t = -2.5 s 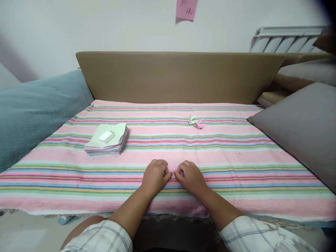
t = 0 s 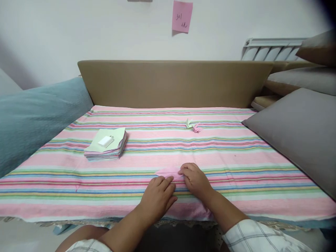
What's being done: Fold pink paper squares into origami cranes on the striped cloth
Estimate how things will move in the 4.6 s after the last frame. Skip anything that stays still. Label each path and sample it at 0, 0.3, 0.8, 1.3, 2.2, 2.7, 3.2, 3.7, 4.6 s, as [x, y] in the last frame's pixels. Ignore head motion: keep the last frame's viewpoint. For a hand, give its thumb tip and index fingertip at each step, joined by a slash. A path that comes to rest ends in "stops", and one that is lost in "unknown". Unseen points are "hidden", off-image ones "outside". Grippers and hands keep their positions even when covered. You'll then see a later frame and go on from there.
left hand: [175, 198]/[177, 186] [176, 198]/[178, 184] [181, 205]/[175, 179] [166, 186]/[174, 184] [173, 183]/[171, 184] [172, 182]/[171, 182] [172, 181]/[170, 182] [171, 180]/[172, 174] [168, 179]/[172, 173]
right hand: [186, 175]/[177, 173] [186, 172]/[178, 170] [178, 178]/[173, 178] [186, 181]/[177, 177] [180, 181]/[180, 184] [180, 180]/[182, 183] [178, 179]/[181, 181] [181, 179]/[181, 177] [183, 184]/[173, 183]

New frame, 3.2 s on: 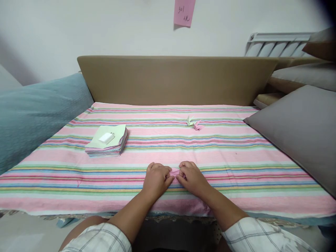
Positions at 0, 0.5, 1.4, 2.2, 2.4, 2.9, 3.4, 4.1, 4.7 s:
left hand: [172, 177]/[170, 179] [171, 177]/[172, 171] [169, 176]/[173, 170] [170, 181]/[173, 181] [166, 183]/[174, 181] [166, 183]/[174, 182] [166, 183]/[174, 181] [164, 183]/[173, 181] [157, 177]/[164, 174]
right hand: [178, 176]/[181, 178] [181, 176]/[181, 174] [183, 181]/[173, 180] [183, 181]/[174, 181] [183, 182]/[173, 181] [187, 179]/[178, 181] [189, 182]/[179, 181] [187, 179]/[177, 181] [187, 181]/[177, 181]

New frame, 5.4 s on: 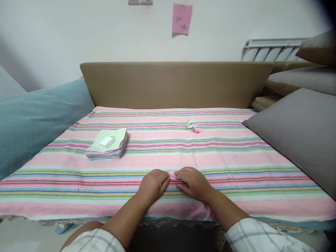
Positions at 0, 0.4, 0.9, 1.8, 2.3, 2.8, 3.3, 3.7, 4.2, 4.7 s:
left hand: [169, 179]/[171, 179] [168, 175]/[170, 173] [168, 182]/[173, 178] [173, 193]/[177, 178] [172, 183]/[174, 179] [172, 180]/[171, 180] [170, 176]/[167, 179] stops
right hand: [177, 185]/[175, 180] [177, 175]/[174, 175] [175, 173]/[178, 174] [179, 179]/[174, 179] [178, 180]/[176, 180] [178, 177]/[179, 180] stops

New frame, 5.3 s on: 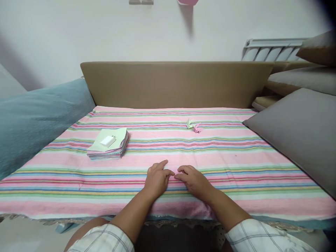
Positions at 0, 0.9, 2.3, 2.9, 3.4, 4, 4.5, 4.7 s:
left hand: [169, 175]/[174, 174] [168, 175]/[174, 175] [159, 179]/[166, 179] [172, 188]/[174, 179] [176, 193]/[178, 181] [177, 192]/[178, 181] [182, 199]/[177, 178] [176, 190]/[176, 180]
right hand: [182, 178]/[174, 178] [186, 175]/[184, 180] [187, 182]/[175, 180] [187, 181]/[175, 179] [187, 181]/[176, 180] [190, 175]/[181, 173] [184, 184]/[177, 186] [184, 181]/[179, 183]

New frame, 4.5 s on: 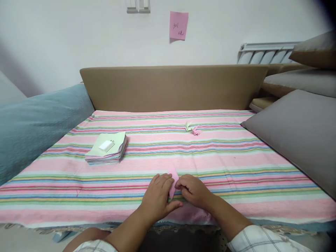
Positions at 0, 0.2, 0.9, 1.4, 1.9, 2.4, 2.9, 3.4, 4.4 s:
pink folded origami paper: [173, 183] [174, 179] [171, 179] [169, 179] [170, 178] [170, 177] stops
left hand: [181, 204]/[177, 182] [175, 195]/[176, 185] [166, 182]/[171, 181] [166, 182]/[169, 182] [167, 182]/[166, 183] [166, 179]/[165, 183] [167, 179]/[165, 183] [166, 179]/[165, 181] [167, 178]/[171, 179]
right hand: [184, 188]/[176, 190] [184, 185]/[178, 187] [177, 184]/[176, 182] [174, 184]/[172, 181] [172, 181]/[175, 181] [174, 177]/[175, 180] [174, 177]/[176, 179] [174, 177]/[175, 178] [177, 181]/[170, 181]

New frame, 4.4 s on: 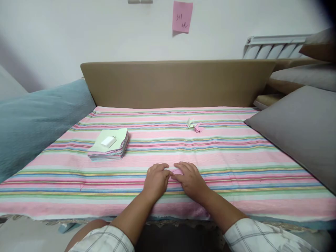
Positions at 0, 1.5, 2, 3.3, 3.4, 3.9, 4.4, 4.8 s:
pink folded origami paper: [173, 172] [171, 173] [169, 174] [177, 174] [176, 174] [173, 172] [174, 171] [173, 164]
left hand: [169, 174]/[173, 175] [168, 179]/[175, 178] [162, 180]/[169, 178] [173, 192]/[177, 178] [174, 191]/[177, 178] [171, 174]/[172, 174] [171, 171]/[172, 171] [171, 165]/[168, 167]
right hand: [179, 177]/[172, 177] [182, 182]/[174, 181] [182, 182]/[175, 182] [186, 173]/[182, 173] [183, 174]/[178, 174] [178, 177]/[176, 178] [178, 177]/[176, 178] [184, 167]/[185, 163]

